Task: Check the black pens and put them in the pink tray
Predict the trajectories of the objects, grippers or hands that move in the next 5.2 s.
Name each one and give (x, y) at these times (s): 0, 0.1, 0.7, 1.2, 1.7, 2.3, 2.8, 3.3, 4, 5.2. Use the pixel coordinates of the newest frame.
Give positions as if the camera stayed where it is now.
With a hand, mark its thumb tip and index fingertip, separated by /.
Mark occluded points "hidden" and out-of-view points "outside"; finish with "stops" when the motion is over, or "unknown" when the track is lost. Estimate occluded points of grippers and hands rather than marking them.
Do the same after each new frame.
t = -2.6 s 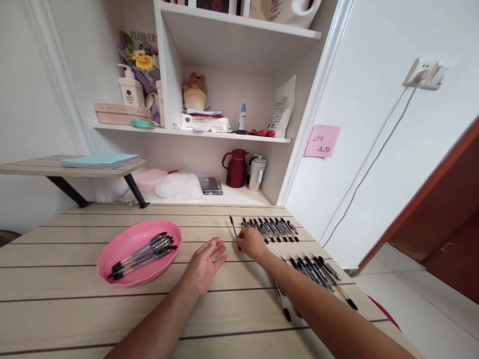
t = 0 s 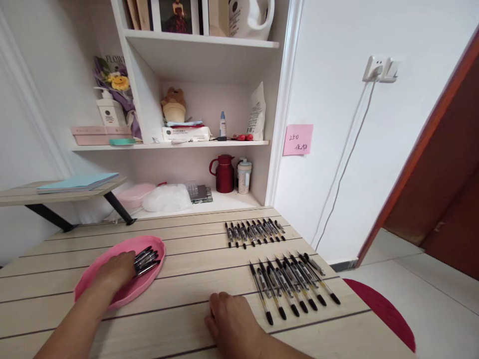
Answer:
black pen: hidden hidden (107, 263) (218, 281) (220, 310) (203, 276) stops
clear and black pen cap: hidden hidden hidden (227, 256) (246, 252) (232, 226) (218, 233) (222, 235) (224, 235) hidden
left hand: (132, 265)/(133, 271) (130, 265)/(131, 274) (124, 260)/(124, 264) (228, 273)/(225, 284) (233, 291)/(243, 298) (209, 260)/(215, 255) (206, 255)/(212, 253) (207, 256)/(213, 253) (207, 256)/(214, 254) (206, 256)/(210, 258)
right hand: (212, 320)/(213, 315) (212, 321)/(213, 314) (216, 321)/(216, 320) (230, 258)/(229, 260) (245, 244)/(243, 249) (228, 230)/(231, 229) (220, 233)/(221, 225) (222, 231)/(224, 225) (226, 230)/(226, 224) (201, 239)/(209, 247)

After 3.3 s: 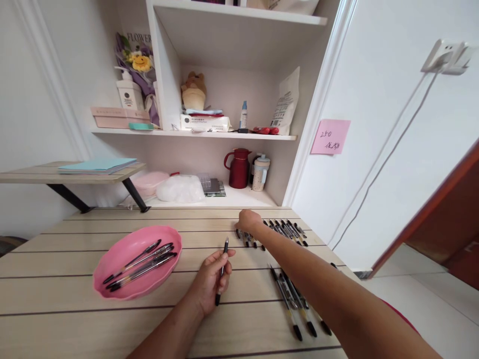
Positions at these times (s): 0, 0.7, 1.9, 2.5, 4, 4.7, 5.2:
left hand: (229, 255)/(233, 252) (228, 255)/(234, 252) (227, 254)/(231, 257) (226, 254)/(228, 260) (228, 256)/(232, 257) stops
right hand: (239, 227)/(240, 221) (243, 227)/(241, 220) (223, 236)/(230, 245) (223, 235)/(227, 246) (236, 221)/(233, 225) (239, 241)/(240, 234) (244, 230)/(248, 228)

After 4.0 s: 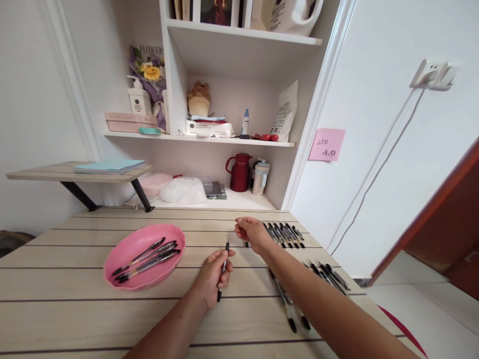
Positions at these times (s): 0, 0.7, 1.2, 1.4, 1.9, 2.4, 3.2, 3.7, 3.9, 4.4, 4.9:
black pen: (223, 270) (223, 270) (223, 269) (224, 268) (233, 247) (236, 231) (240, 232) stops
black pen: hidden hidden hidden hidden hidden hidden hidden (147, 252) (151, 241) (256, 314) (259, 320)
clear and black pen cap: hidden hidden hidden hidden hidden hidden hidden (160, 243) (164, 231) (266, 280) (271, 287)
left hand: (230, 252)/(233, 254) (230, 252)/(233, 253) (229, 252)/(234, 252) (229, 252)/(233, 250) (234, 234)/(233, 236) (237, 223)/(233, 222) (191, 224)/(194, 220) (150, 252)/(152, 256) (155, 243)/(157, 245) (269, 305)/(259, 311) (268, 310)/(270, 313)
right hand: (237, 221)/(234, 225) (240, 241)/(240, 235) (244, 231)/(248, 228) (256, 234)/(262, 241) (253, 315)/(254, 325) (250, 324)/(251, 323) (252, 318)/(257, 322) (251, 320)/(256, 327) (251, 317)/(256, 324) (262, 286)/(261, 291) (274, 286)/(270, 294)

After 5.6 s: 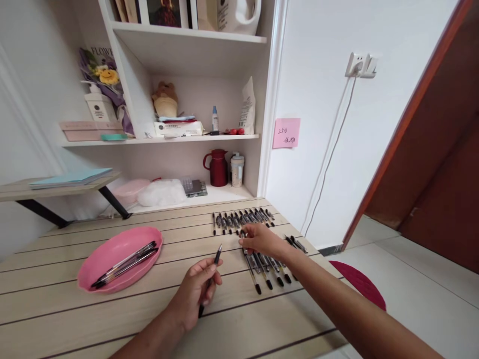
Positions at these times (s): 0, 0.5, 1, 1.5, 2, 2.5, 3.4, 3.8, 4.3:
clear and black pen cap: (242, 238) (238, 251) (240, 249) (243, 257) (242, 258) hidden hidden hidden hidden
left hand: (217, 266)/(222, 264) (215, 268)/(221, 265) (216, 268)/(221, 266) (218, 269)/(222, 267) (218, 270)/(222, 268) (221, 271)/(222, 274) stops
right hand: (239, 243)/(240, 242) (236, 267)/(238, 252) (240, 256)/(239, 250) (242, 258)/(242, 254) (243, 261)/(245, 256) (224, 247)/(227, 257) (220, 251)/(223, 259) (221, 252)/(222, 255) (221, 252)/(223, 259)

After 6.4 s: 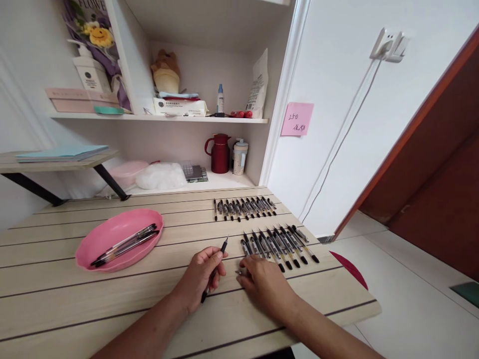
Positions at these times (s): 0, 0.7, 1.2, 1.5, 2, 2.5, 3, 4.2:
black pen: (214, 270) (214, 269) (214, 270) (222, 272) (241, 258) stops
left hand: (223, 253)/(227, 257) (223, 254)/(226, 258) (224, 255)/(226, 257) (231, 255)/(230, 259) (242, 245)/(238, 242) (239, 243)/(235, 239) (217, 244)/(217, 239) (124, 243)/(124, 244)
right hand: (243, 277)/(243, 275) (254, 262)/(255, 267) (258, 265)/(259, 270) (263, 288)/(262, 296) (263, 289)/(261, 297) (264, 292)/(263, 301) (264, 292)/(262, 300) (258, 285)/(256, 292)

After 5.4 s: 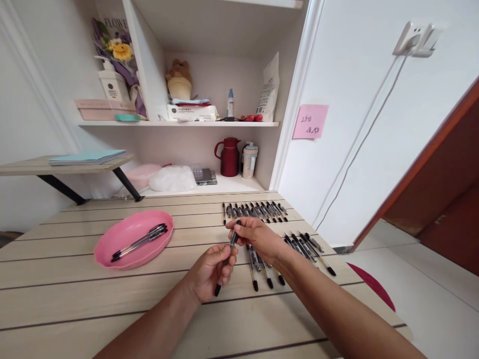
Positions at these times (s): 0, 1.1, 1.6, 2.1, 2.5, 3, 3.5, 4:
black pen: (227, 258) (229, 267) (230, 271) (221, 261) stops
clear and black pen cap: (235, 233) (237, 238) (251, 222) (244, 245) (242, 249) (240, 256) (243, 255) (245, 257)
left hand: (233, 248)/(236, 254) (238, 253)/(238, 261) (237, 257)/(241, 251) (227, 249)/(229, 242) stops
right hand: (234, 226)/(230, 229) (232, 236)/(238, 247) (249, 221)/(244, 221) (246, 254)/(240, 245) (244, 253)/(243, 248) (242, 245)/(242, 245) (241, 255)/(241, 248) (246, 251)/(244, 247)

